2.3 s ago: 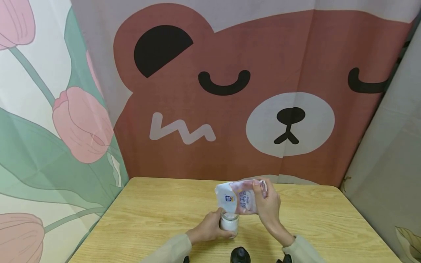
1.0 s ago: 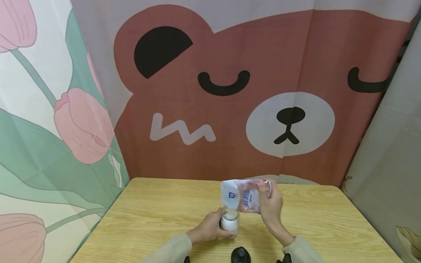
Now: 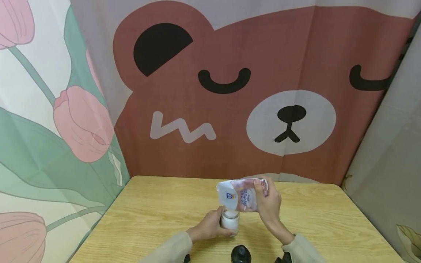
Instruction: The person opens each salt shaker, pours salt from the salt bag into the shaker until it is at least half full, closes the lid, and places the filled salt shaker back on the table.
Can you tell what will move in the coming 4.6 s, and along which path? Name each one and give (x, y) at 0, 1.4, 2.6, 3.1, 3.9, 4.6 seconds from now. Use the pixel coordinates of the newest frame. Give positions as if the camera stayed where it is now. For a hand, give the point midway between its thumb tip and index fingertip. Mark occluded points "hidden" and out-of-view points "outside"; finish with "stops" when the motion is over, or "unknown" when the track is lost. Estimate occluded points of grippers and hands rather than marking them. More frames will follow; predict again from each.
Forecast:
pink and white salt bag: (243, 195) (249, 196) (253, 197) (254, 196) (257, 196) (258, 197)
left hand: (235, 223) (237, 222) (234, 223) (234, 222) (234, 222) (235, 206)
right hand: (259, 182) (266, 185) (273, 189) (272, 191) (268, 194) (271, 194)

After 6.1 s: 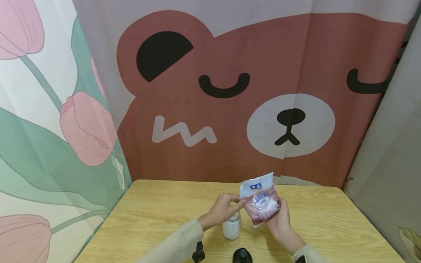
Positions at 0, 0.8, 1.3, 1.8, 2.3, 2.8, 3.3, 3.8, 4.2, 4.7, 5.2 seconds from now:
pink and white salt bag: (260, 199) (262, 202) (265, 205) (268, 210) (271, 216) (272, 218) (273, 221) (273, 220) (272, 218) stops
left hand: (247, 204) (249, 204) (248, 205) (255, 207) (257, 213) (255, 217) (255, 219) (259, 218) (256, 214) (255, 211) (253, 208)
right hand: (273, 194) (280, 200) (273, 208) (275, 218) (276, 221) (278, 224) stops

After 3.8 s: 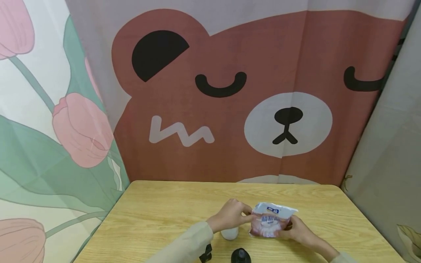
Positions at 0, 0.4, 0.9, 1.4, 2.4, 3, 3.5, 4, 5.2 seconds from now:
left hand: (257, 218) (255, 214) (253, 211) (251, 208) (243, 206) (240, 208) (239, 211) (238, 212) (236, 216)
right hand: (277, 225) (278, 225) (279, 226) (280, 226) (293, 219) (292, 220) (282, 226) (273, 231) (250, 246)

